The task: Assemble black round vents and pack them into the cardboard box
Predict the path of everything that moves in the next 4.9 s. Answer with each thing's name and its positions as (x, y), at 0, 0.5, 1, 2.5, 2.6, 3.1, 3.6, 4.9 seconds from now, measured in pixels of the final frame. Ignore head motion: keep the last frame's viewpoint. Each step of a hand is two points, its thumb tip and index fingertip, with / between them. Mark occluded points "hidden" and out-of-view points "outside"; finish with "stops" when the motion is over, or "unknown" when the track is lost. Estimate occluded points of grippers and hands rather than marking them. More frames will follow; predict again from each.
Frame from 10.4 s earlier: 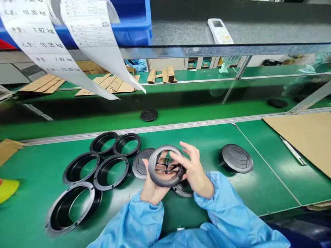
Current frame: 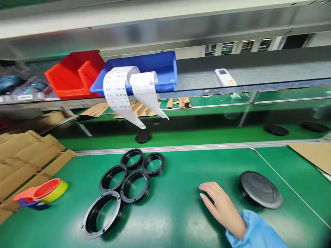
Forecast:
black round louvered vent: (143, 137) (163, 136) (187, 134) (204, 188) (203, 188) (202, 186) (203, 188) (147, 166)

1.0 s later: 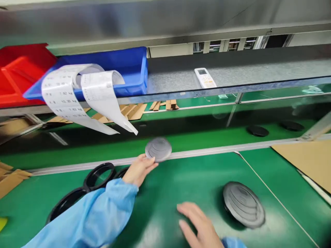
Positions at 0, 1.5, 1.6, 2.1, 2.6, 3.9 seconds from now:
black round louvered vent: (158, 149) (172, 224) (172, 224) (171, 221) (171, 225) (110, 191)
left hand: (155, 158)/(153, 155) (157, 198)/(176, 198) (157, 198)/(175, 198) (157, 198)/(172, 198) (159, 199)/(172, 194) (156, 201)/(165, 204)
right hand: (185, 216)/(181, 200) (199, 221)/(184, 206) (199, 221)/(183, 206) (198, 221)/(184, 206) (198, 223)/(182, 208) (131, 207)/(124, 173)

